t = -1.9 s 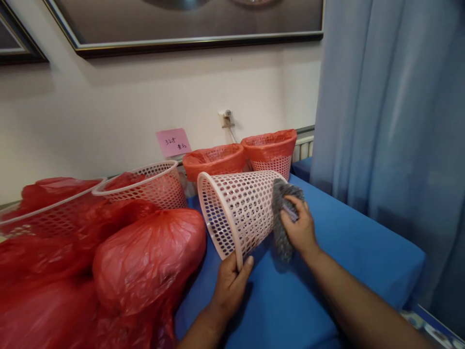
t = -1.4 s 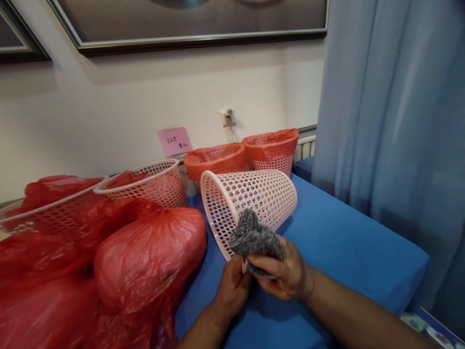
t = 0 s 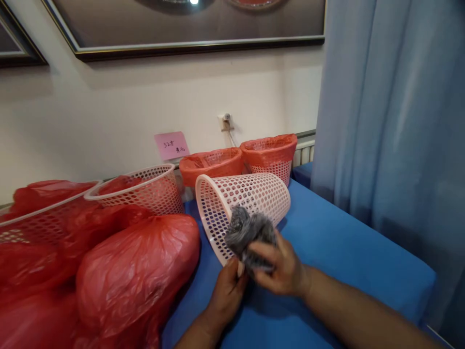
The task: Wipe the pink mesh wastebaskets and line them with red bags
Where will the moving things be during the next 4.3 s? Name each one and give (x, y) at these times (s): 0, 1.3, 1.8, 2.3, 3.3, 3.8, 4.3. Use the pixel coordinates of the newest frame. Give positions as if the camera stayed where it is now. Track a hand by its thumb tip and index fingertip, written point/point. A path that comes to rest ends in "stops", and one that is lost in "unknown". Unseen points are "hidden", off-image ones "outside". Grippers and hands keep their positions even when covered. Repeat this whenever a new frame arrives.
pink mesh wastebasket: (243, 208) (232, 218) (241, 214) (241, 215) (243, 214) (245, 209) (240, 213)
gray cleaning cloth: (251, 237) (275, 218) (289, 216) (270, 219) (275, 217) (248, 241) (290, 211)
right hand: (260, 260)/(252, 240) (275, 224)/(277, 206) (287, 206)/(291, 194) (277, 227)/(273, 210) (277, 226)/(272, 209) (257, 268)/(260, 238) (282, 208)/(308, 187)

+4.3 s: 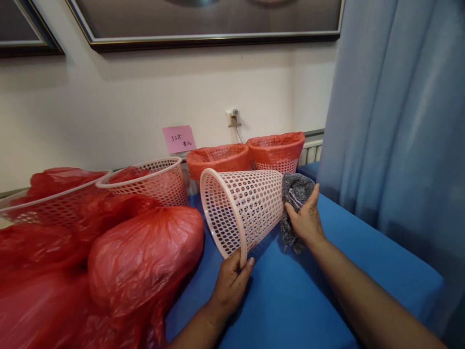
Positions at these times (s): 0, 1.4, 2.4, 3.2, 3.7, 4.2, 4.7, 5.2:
gray cleaning cloth: (295, 207) (260, 220) (289, 216) (292, 217) (285, 218) (251, 234) (289, 220) (288, 220)
left hand: (254, 259)/(258, 245) (254, 262)/(259, 251) (251, 262)/(261, 250) (254, 258)/(257, 246) (253, 260)/(258, 248) (256, 264)/(259, 256) (255, 262)/(258, 253) (254, 263)/(260, 250)
right hand: (287, 203)/(314, 184) (270, 239)/(259, 226) (289, 207)/(287, 195) (291, 204)/(290, 193) (286, 210)/(284, 198) (265, 262)/(250, 253) (288, 206)/(289, 195) (287, 207)/(288, 196)

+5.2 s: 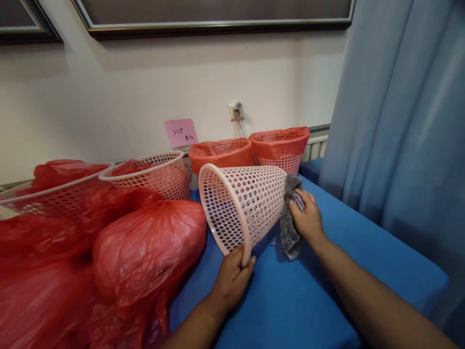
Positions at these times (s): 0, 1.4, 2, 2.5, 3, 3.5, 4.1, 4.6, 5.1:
gray cleaning cloth: (291, 215) (282, 216) (260, 227) (283, 212) (277, 214) (271, 217) (268, 223) (297, 217) (266, 224)
left hand: (256, 257)/(262, 244) (258, 258)/(262, 239) (262, 262)/(265, 241) (259, 260)/(264, 240) (256, 266)/(268, 244) (265, 262)/(266, 239) (259, 269)/(264, 238) (261, 265)/(268, 244) (260, 257)/(263, 241)
right hand: (290, 202)/(291, 191) (285, 213)/(285, 196) (274, 254)/(261, 240) (285, 213)/(285, 196) unknown

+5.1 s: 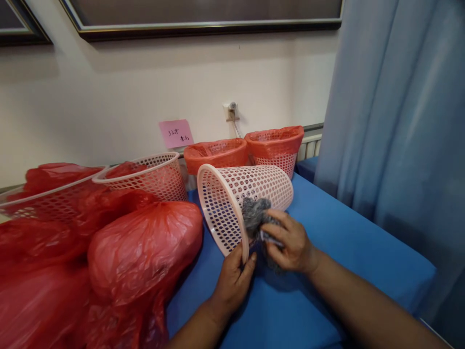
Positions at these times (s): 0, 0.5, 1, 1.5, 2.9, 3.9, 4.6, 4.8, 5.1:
gray cleaning cloth: (259, 223) (262, 219) (295, 215) (255, 224) (254, 231) (253, 231) (254, 222) (255, 225) (291, 216)
right hand: (273, 236)/(263, 222) (271, 232)/(266, 211) (294, 196)/(297, 185) (271, 241)/(261, 222) (270, 256)/(254, 239) (271, 257)/(254, 244) (268, 248)/(255, 230) (270, 250)/(255, 237) (291, 199)/(291, 189)

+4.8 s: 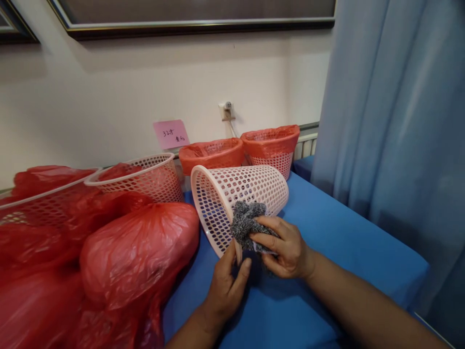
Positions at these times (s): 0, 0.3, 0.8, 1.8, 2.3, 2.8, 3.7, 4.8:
gray cleaning cloth: (250, 226) (287, 216) (259, 220) (291, 214) (247, 239) (264, 216) (244, 237) (284, 216)
right hand: (265, 251)/(249, 238) (287, 199)/(287, 188) (271, 238)/(262, 222) (292, 197)/(292, 186) (268, 270)/(251, 259) (274, 231)/(267, 213) (259, 269)/(242, 254) (286, 204)/(286, 191)

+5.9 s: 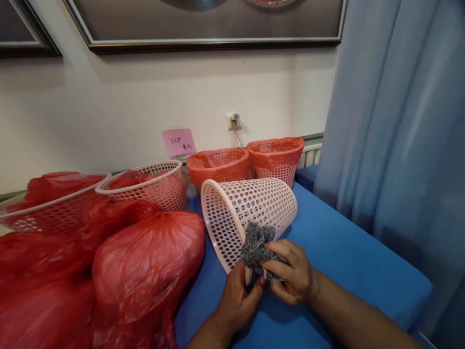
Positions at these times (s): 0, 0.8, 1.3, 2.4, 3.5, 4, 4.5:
pink mesh wastebasket: (248, 214) (247, 214) (245, 217) (251, 214) (258, 221) (249, 218) (263, 207)
gray cleaning cloth: (260, 248) (267, 238) (277, 226) (261, 241) (317, 238) (312, 261) (312, 252)
left hand: (262, 276)/(263, 253) (259, 269)/(261, 249) (254, 280)/(265, 256) (257, 271)/(261, 255) (215, 253)/(209, 237) (205, 204)/(208, 190) (273, 207)/(274, 193)
right hand: (277, 276)/(261, 265) (279, 249)/(271, 234) (285, 242)/(279, 225) (278, 258)/(266, 246) (316, 219)/(314, 210) (313, 242)/(309, 226) (319, 234)/(321, 221)

